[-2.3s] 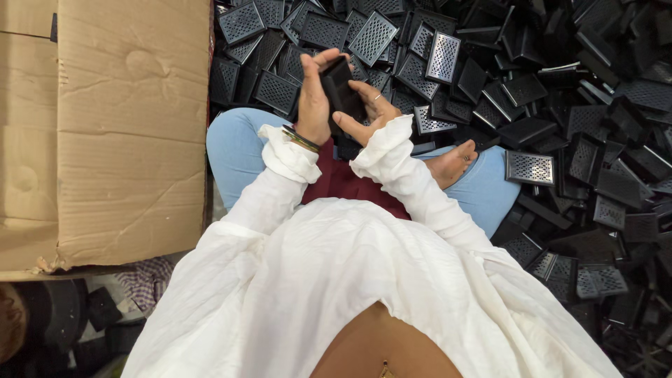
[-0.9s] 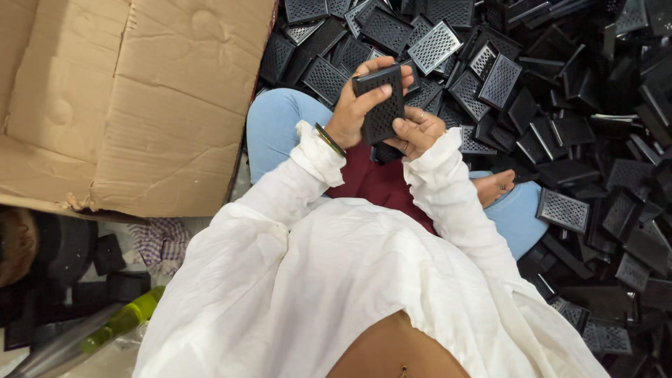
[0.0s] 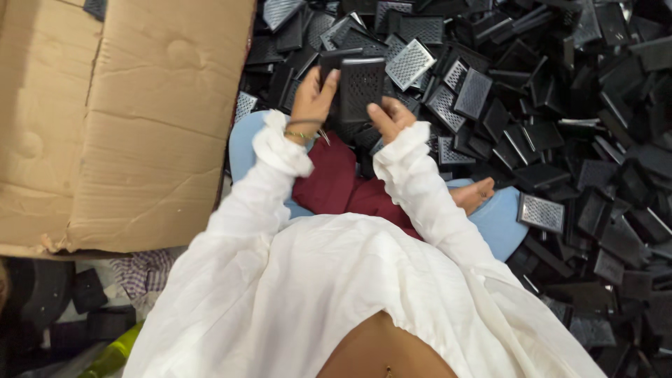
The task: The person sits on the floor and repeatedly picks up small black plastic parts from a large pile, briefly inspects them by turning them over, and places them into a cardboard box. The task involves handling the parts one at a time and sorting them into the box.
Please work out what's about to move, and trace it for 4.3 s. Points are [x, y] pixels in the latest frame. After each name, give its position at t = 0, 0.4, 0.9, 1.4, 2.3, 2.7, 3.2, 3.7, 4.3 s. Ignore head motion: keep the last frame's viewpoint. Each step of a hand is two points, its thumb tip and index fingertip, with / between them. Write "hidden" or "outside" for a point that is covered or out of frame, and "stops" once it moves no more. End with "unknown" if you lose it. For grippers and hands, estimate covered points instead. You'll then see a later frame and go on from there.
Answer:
black perforated plastic case: [361, 89] [371, 113] [170, 9] hidden hidden hidden hidden hidden hidden
black plastic case: [334, 65] [356, 108] [166, 4] hidden hidden hidden hidden hidden hidden
bunch of black plastic parts: hidden hidden hidden hidden hidden hidden [522, 277] [530, 238] [464, 107]
left hand: [335, 69]/[338, 64] [365, 137]/[352, 89] [221, 42]/[177, 2] [255, 54]/[229, 19] [489, 123]/[492, 112] [360, 76]/[363, 40] [474, 252]/[539, 234] [514, 223]/[566, 204] [469, 112]/[474, 70]
right hand: [375, 107]/[376, 98] [385, 125]/[392, 85] [391, 134]/[418, 96] [599, 254]/[607, 248] [501, 116]/[511, 88] [499, 181]/[538, 161] [479, 289]/[555, 305] [525, 231]/[562, 230] [462, 103]/[490, 86]

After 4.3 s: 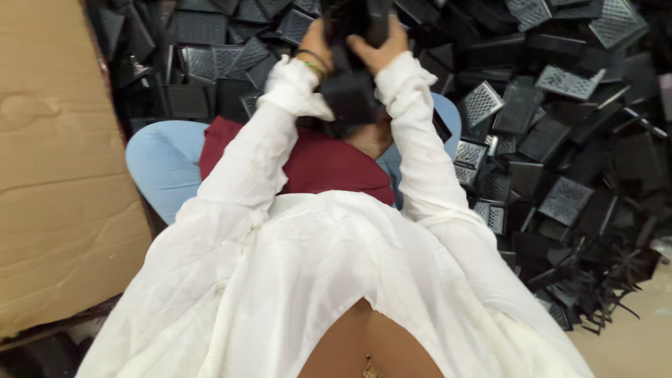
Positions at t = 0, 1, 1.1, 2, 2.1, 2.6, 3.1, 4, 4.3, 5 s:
black plastic case half: hidden [246, 116] [219, 130] [151, 152] [171, 153] [206, 81] [214, 93] [77, 115] [112, 125] [178, 103]
black perforated plastic lid: hidden hidden hidden hidden hidden [202, 77] [223, 93] [146, 122] [126, 126] [178, 103]
left hand: [362, 39]/outside [277, 138]/[244, 106] [277, 108]/[253, 87] [189, 115]/[186, 108] [211, 115]/[209, 106] [267, 59]/[269, 55] [265, 65]/[261, 67] [175, 55]/[238, 28] [199, 68]/[253, 37] [218, 47]/[245, 36]
right hand: [347, 34]/[367, 2] [299, 120]/[300, 100] [272, 137]/[268, 116] [290, 105]/[293, 98] [299, 79]/[297, 68] [269, 104]/[281, 64] [275, 101]/[280, 62] [265, 114]/[266, 64] [264, 121]/[268, 70] [285, 88]/[274, 79]

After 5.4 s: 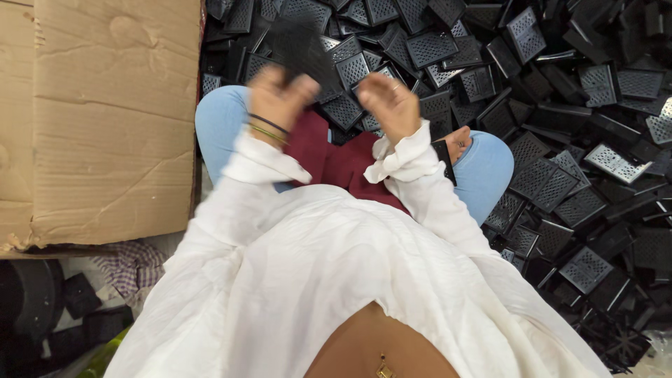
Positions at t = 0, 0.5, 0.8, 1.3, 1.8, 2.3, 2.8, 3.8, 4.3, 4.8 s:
black plastic case half: [304, 58] outside outside hidden hidden hidden hidden hidden hidden hidden
black perforated plastic lid: [304, 58] outside outside hidden hidden hidden hidden hidden hidden hidden
black plastic case half: hidden [317, 88] [324, 78] [341, 60] [342, 83] [331, 83] [106, 18] hidden hidden hidden
black perforated plastic lid: hidden hidden [371, 81] [356, 104] [348, 89] [333, 85] [106, 18] hidden hidden hidden
black plastic case half: hidden hidden hidden hidden hidden hidden hidden [310, 108] [321, 84] [335, 84]
black perforated plastic lid: hidden hidden hidden hidden hidden hidden hidden [350, 73] [345, 79] [339, 84]
left hand: [310, 83]/[292, 82] [273, 67]/[238, 32] [317, 106]/[300, 67] [339, 84]/[327, 38] [312, 52]/[344, 45] [329, 60]/[335, 35] [111, 13]/[135, 7] [309, 61]/[314, 66] [283, 43]/[327, 45] [286, 44]/[333, 43]
right hand: [364, 100]/[370, 80] [334, 124]/[346, 95] [351, 128]/[350, 104] [352, 111]/[358, 79] [341, 108]/[351, 78] [356, 102]/[346, 88] [344, 88]/[346, 70] [364, 82]/[369, 63] [338, 102]/[351, 73] [332, 111]/[346, 83]

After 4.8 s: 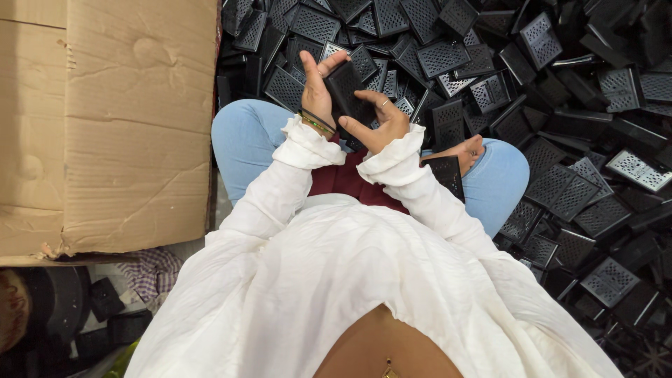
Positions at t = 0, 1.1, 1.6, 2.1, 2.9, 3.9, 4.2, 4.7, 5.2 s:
black plastic case half: [346, 94] [350, 88] [332, 96] [55, 37] hidden hidden hidden hidden hidden
black perforated plastic lid: [350, 94] [350, 88] [332, 96] [55, 37] hidden hidden hidden hidden hidden
black plastic case: hidden hidden [310, 105] [55, 37] hidden hidden hidden hidden hidden
black perforated plastic case: hidden hidden hidden hidden hidden [363, 107] [363, 103] [367, 101] [340, 87]
left hand: [299, 58]/[344, 55] [241, 83]/[217, 72] [319, 123]/[315, 97] [41, 13]/[27, 25] [455, 27]/[432, 15] [322, 62]/[348, 44] [307, 55]/[355, 46] [374, 80]/[371, 52] [332, 81]/[321, 70]
right hand: [343, 122]/[356, 94] [372, 101]/[372, 88] [350, 104]/[359, 89] [400, 37]/[414, 11] [406, 134]/[416, 113] [353, 126]/[373, 98] [355, 121]/[370, 89] [355, 122]/[373, 90] [378, 113]/[384, 97]

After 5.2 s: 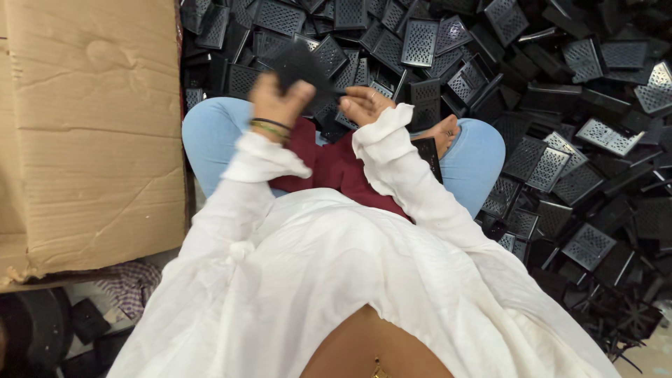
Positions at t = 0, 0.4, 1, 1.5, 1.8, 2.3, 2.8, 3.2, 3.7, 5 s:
black perforated plastic case: [304, 76] [193, 82] outside outside outside hidden hidden hidden hidden hidden
black plastic case half: hidden hidden [298, 100] [329, 119] [330, 103] [331, 91] [316, 88] [45, 41] hidden hidden
black perforated plastic lid: hidden hidden hidden [338, 88] [337, 81] [334, 91] [316, 88] [45, 41] hidden hidden
black perforated plastic case: hidden hidden hidden hidden hidden hidden hidden hidden [322, 102] [326, 89]
left hand: [301, 74]/[289, 63] [40, 31]/[69, 29] [283, 82]/[298, 58] [311, 70]/[342, 90] [318, 70]/[340, 64] [291, 62]/[330, 48] [316, 79]/[315, 56] [60, 38]/[86, 31] [317, 76]/[330, 70] [276, 50]/[326, 51]
right hand: [351, 102]/[356, 86] [418, 92]/[433, 68] [367, 87]/[372, 84] [357, 113]/[361, 101] [336, 104]/[350, 84] [327, 120]/[336, 89] [340, 102]/[337, 91] [450, 85]/[458, 75] [349, 129]/[349, 114] [324, 121]/[333, 91]

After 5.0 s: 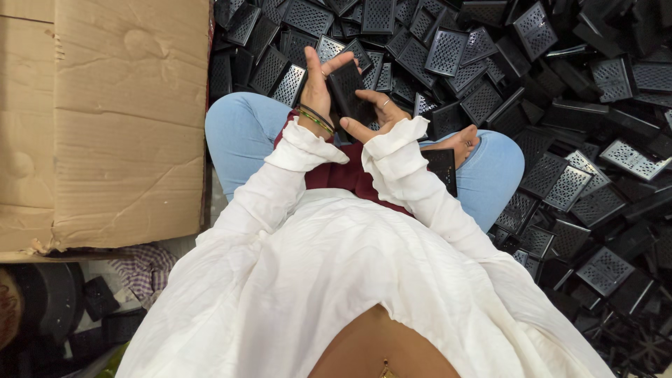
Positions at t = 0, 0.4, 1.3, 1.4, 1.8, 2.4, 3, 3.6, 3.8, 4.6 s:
black perforated plastic case: [349, 92] [354, 99] [331, 83] [330, 85] [362, 78] [346, 70] outside outside stops
black plastic case: hidden hidden hidden hidden [236, 59] [298, 44] outside [25, 22] stops
black plastic case half: hidden hidden hidden hidden hidden hidden hidden [268, 60] [301, 69] [348, 75]
black perforated plastic lid: hidden hidden hidden hidden hidden hidden hidden hidden outside [361, 78]
left hand: [303, 51]/[351, 55] [343, 65]/[355, 55] [336, 109]/[331, 93] [336, 110]/[332, 99] [260, 71]/[250, 58] [299, 59]/[298, 41] outside [298, 73]/[241, 14] [292, 58]/[286, 30] [311, 44]/[348, 34]
right hand: [344, 124]/[356, 95] [347, 125]/[357, 97] [357, 100]/[350, 93] [356, 102]/[351, 95] [364, 88]/[365, 75] [361, 69]/[349, 64] [247, 16]/outside [288, 64]/[287, 60] [357, 4]/outside [355, 107]/[365, 77]

